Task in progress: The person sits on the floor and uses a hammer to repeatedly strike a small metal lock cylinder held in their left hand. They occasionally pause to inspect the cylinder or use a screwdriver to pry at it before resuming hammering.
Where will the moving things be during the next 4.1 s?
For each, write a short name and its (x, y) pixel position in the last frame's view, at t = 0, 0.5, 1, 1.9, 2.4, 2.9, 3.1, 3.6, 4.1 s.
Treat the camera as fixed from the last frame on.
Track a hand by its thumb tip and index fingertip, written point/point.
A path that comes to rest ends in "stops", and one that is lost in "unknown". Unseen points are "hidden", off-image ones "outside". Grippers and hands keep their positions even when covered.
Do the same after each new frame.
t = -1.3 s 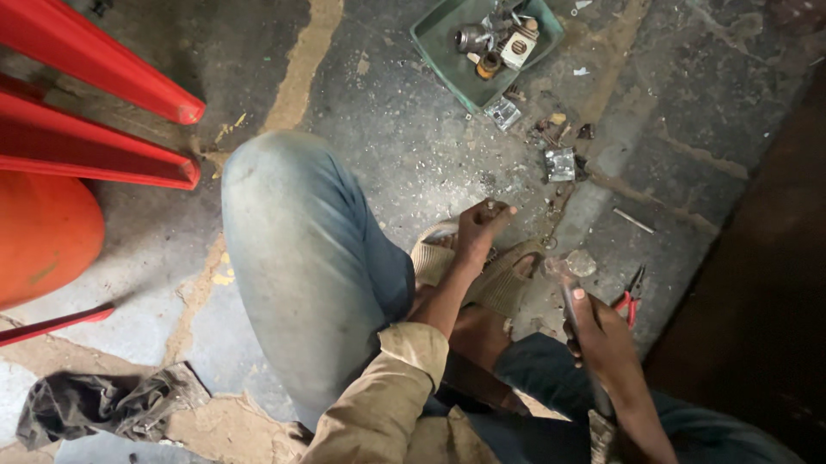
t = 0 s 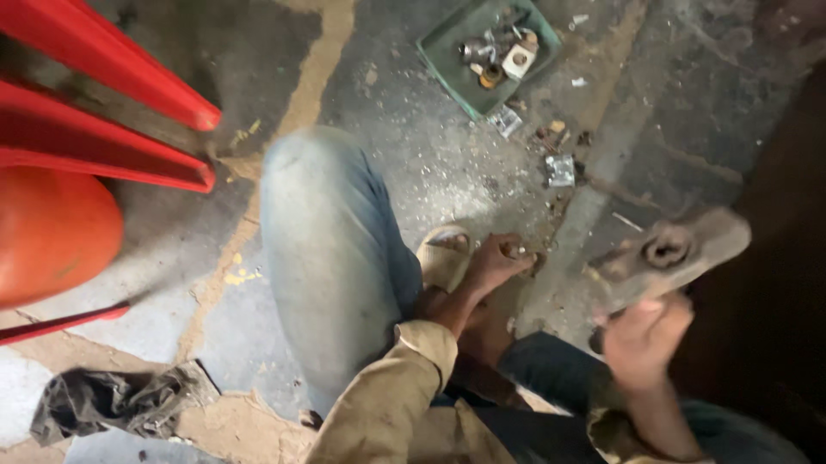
hammer with dark handle: (658, 273) (664, 280) (704, 289) (577, 304) (586, 295) (583, 294) (580, 293) (570, 298) (566, 298)
screwdriver with amber handle: (515, 251) (520, 250) (521, 253) (497, 277) (500, 255) (450, 226) (432, 223) (447, 221) (448, 219)
small metal lock cylinder: hidden hidden hidden (486, 255) (486, 255) (486, 255) (486, 255) (489, 236) hidden
left hand: (533, 261)/(521, 249) (536, 259)/(526, 249) (538, 260)/(527, 255) (539, 313)/(533, 300) (524, 263)/(525, 262) (482, 252)/(493, 237) (482, 232)/(480, 223) (479, 224)/(484, 214) (481, 231)/(481, 225)
right hand: (618, 286)/(602, 295) (622, 288)/(595, 295) (684, 295)/(632, 294) (589, 280)/(567, 306) (601, 272)/(576, 298) (607, 273)/(574, 297) (604, 273)/(571, 297) (591, 276)/(561, 303) (585, 277)/(558, 305)

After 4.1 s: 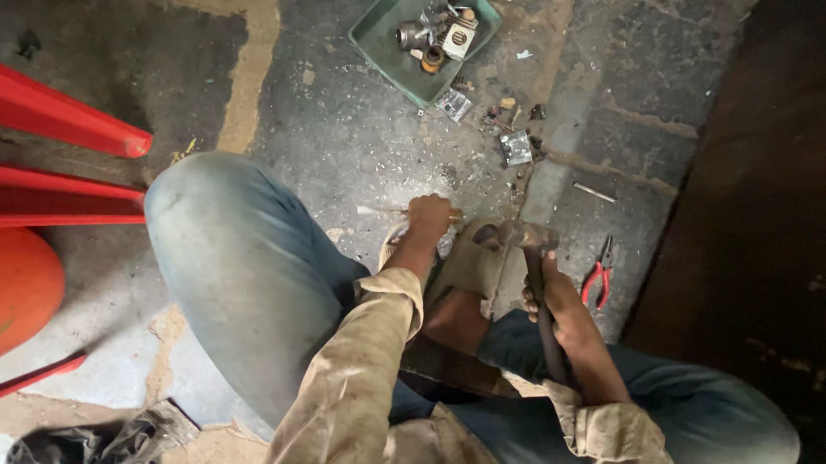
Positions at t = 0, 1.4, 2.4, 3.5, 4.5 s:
hammer with dark handle: (536, 277) (551, 289) (530, 264) (527, 266) (518, 272)
screwdriver with amber handle: (410, 213) (456, 213) hidden (462, 212) (420, 195)
left hand: (446, 219)/(445, 214) (479, 208)/(468, 214) (499, 247)/(499, 218) (490, 211)/(481, 215) (439, 181)/(433, 196)
right hand: (551, 253)/(529, 285) (574, 272)/(538, 298) (525, 280)/(534, 279) (527, 263)/(520, 280) (521, 269)/(514, 292)

